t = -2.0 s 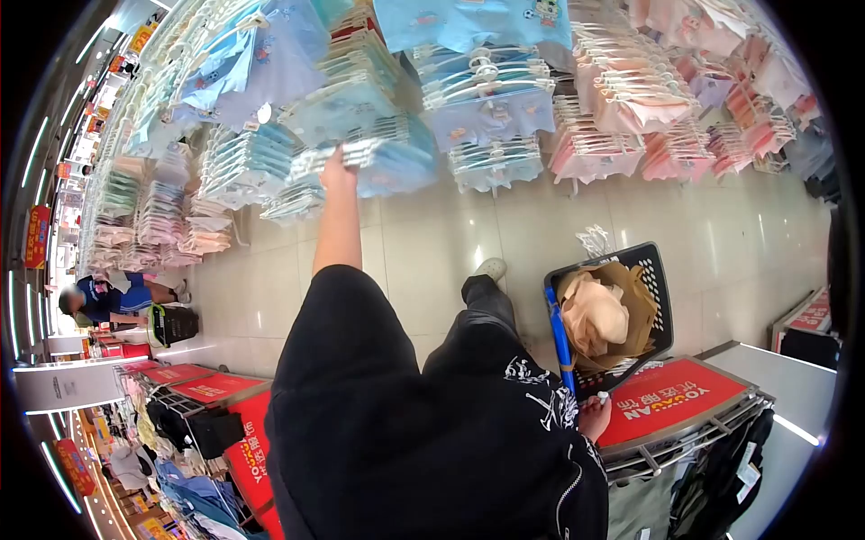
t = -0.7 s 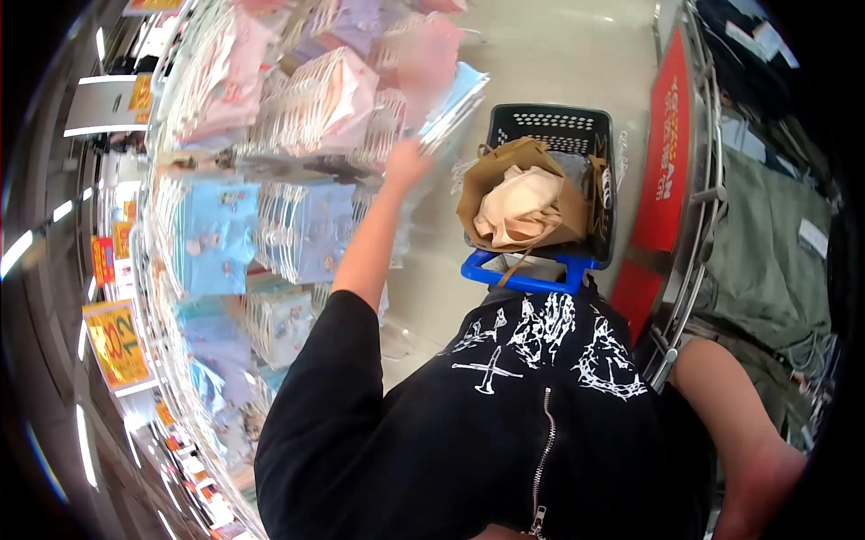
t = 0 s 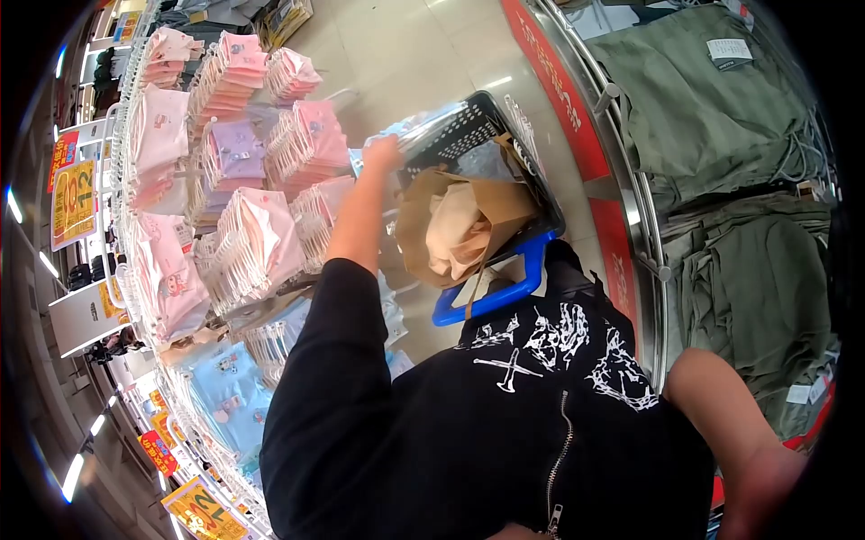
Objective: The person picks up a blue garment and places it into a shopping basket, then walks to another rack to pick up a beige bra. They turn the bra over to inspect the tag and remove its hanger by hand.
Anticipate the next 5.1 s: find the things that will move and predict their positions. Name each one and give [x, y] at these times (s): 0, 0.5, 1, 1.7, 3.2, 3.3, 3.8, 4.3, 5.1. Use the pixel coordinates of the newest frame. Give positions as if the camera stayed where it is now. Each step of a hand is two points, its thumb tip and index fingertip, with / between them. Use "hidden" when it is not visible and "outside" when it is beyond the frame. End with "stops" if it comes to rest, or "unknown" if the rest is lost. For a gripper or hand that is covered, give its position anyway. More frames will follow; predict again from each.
bunch of light blue underwear on hangers: [412, 134] [463, 173] hidden hidden hidden hidden hidden hidden hidden
black shopping basket with blue handle: [484, 189] [484, 189] [468, 195] stops
left hand: [398, 156]/[395, 145] [432, 247]/[430, 238] [456, 310]/[458, 314] [463, 317]/[464, 320] [468, 318]/[469, 322] [467, 319]/[468, 323] [468, 315]/[468, 320] [465, 313]/[466, 318] [460, 311]/[461, 317]

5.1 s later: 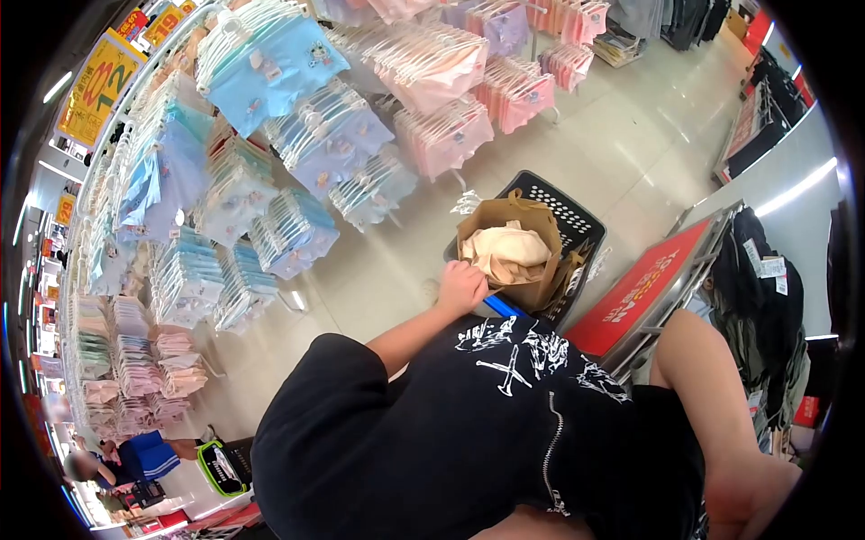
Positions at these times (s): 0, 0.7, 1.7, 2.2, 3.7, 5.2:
black shopping basket with blue handle: [530, 248] [523, 248] [522, 251] [518, 248] [577, 186] [643, 100]
left hand: [484, 280]/[478, 284] [484, 281]/[478, 283] [485, 280]/[477, 284] [502, 292]/[486, 293] [551, 207]/[543, 207] [644, 112]/[636, 114]

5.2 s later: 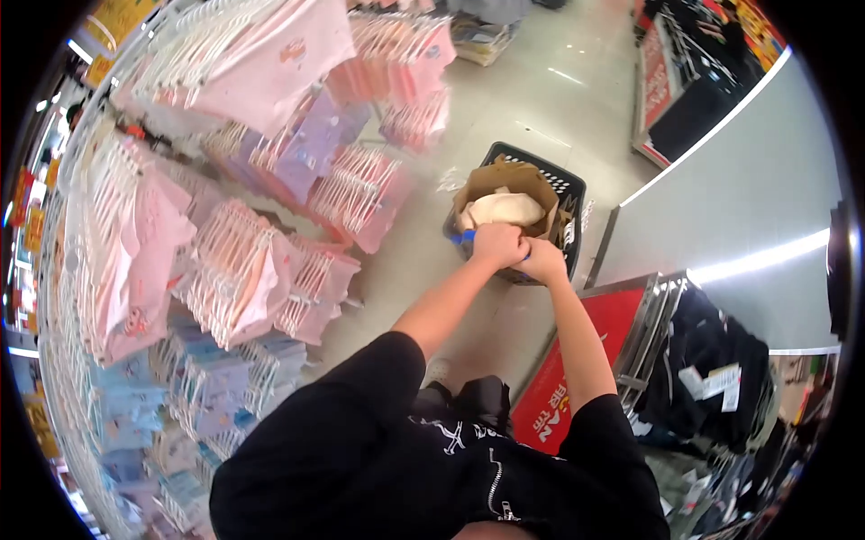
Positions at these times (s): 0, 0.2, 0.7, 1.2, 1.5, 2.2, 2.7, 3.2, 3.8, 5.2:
black shopping basket with blue handle: [520, 212] [521, 193] [545, 150] [549, 121] [546, 96] [536, 54] [523, 29] [505, 11] [462, 2] outside
left hand: [523, 239]/[512, 242] [533, 217]/[522, 221] [545, 177]/[535, 182] [549, 139]/[541, 144] [553, 113]/[545, 117] [562, 76]/[557, 85] [553, 43]/[550, 56] [531, 19]/[529, 28] outside/[496, 8] outside
right hand: [510, 261]/[520, 247] [520, 238]/[530, 226] [539, 193]/[543, 183] [543, 153]/[545, 146] [548, 127]/[549, 121] [564, 91]/[559, 83] [556, 55]/[550, 51] [536, 29]/[532, 27] [502, 10]/[498, 10] outside

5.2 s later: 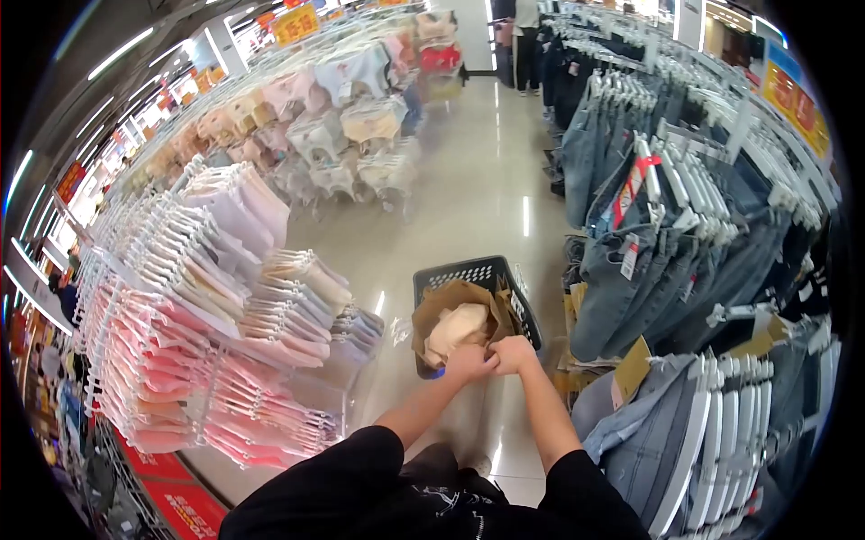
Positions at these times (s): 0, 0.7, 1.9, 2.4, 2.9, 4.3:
black shopping basket with blue handle: [473, 315] [441, 246] [379, 177] [355, 176] [320, 179] [253, 188]
left hand: [500, 355]/[484, 360] [479, 271]/[467, 283] [412, 177]/[409, 190] [384, 169]/[382, 179] [347, 165]/[347, 177] [266, 187]/[267, 196]
right hand: [493, 370]/[496, 357] [481, 288]/[481, 280] [415, 190]/[412, 187] [388, 181]/[384, 179] [354, 176]/[350, 177] [268, 188]/[267, 190]

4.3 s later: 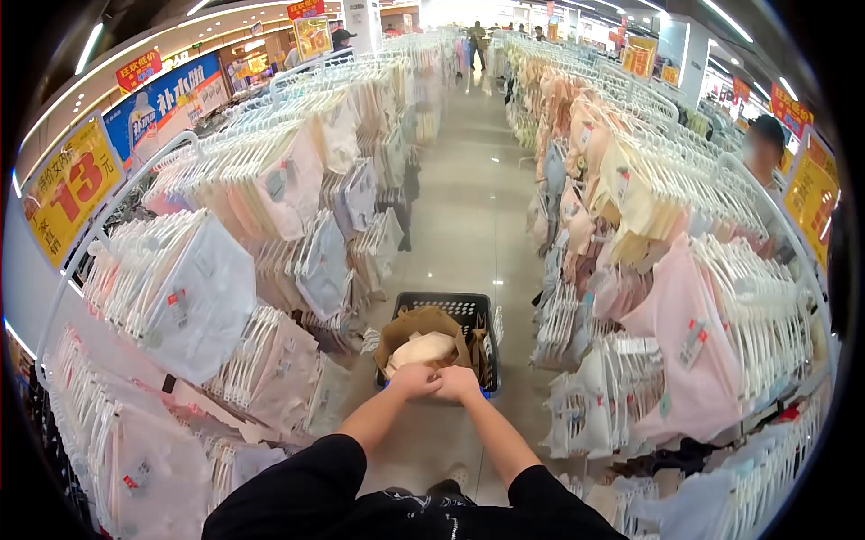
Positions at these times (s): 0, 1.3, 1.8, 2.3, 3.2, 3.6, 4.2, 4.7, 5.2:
black shopping basket with blue handle: [439, 343] [442, 216] [453, 196] [451, 185] [450, 186] [455, 183] [456, 183] [452, 178] [448, 180]
left hand: [440, 381]/[430, 382] [449, 240]/[442, 247] [454, 217]/[451, 221] [458, 198]/[451, 203] [456, 197]/[447, 201] [459, 198]/[452, 201] [460, 206]/[453, 210] [457, 196]/[453, 202] [434, 194]/[434, 197]
right hand: [431, 392]/[437, 381] [440, 247]/[444, 243] [448, 223]/[448, 223] [451, 210]/[453, 208] [452, 205]/[451, 205] [455, 215]/[455, 213] [456, 215]/[455, 214] [457, 204]/[457, 201] [457, 203]/[455, 200]

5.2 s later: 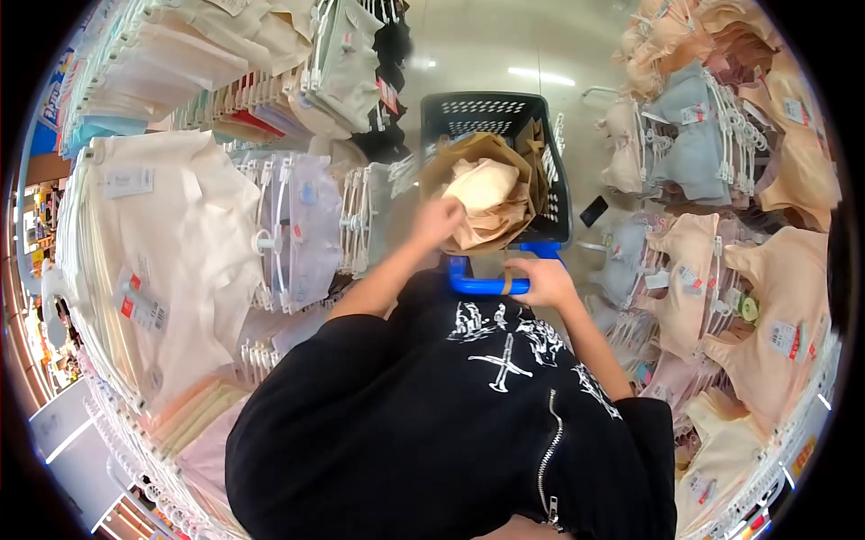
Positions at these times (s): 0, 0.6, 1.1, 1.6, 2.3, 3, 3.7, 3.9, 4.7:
black shopping basket with blue handle: [493, 175] [481, 162] [474, 161] [476, 164] [473, 162] [465, 155] [464, 157] [467, 160] [475, 166]
beige bra: [484, 193] [484, 193] [484, 193] [484, 193] [484, 193] [484, 193] [484, 193] [484, 193] [468, 202]
left hand: [461, 212]/[460, 211] [412, 174]/[404, 165] [397, 175]/[395, 173] [408, 186]/[406, 183] [404, 198]/[393, 192] [410, 195]/[408, 197] [410, 207]/[414, 211] [415, 237]/[420, 242] [402, 290]/[404, 299]
right hand: [515, 295]/[510, 268] [518, 295]/[511, 262] [519, 293]/[509, 261] [517, 293]/[511, 260] [518, 292]/[509, 260] [517, 291]/[507, 258] [516, 289]/[507, 259] [516, 290]/[506, 259] [452, 204]/[442, 183]

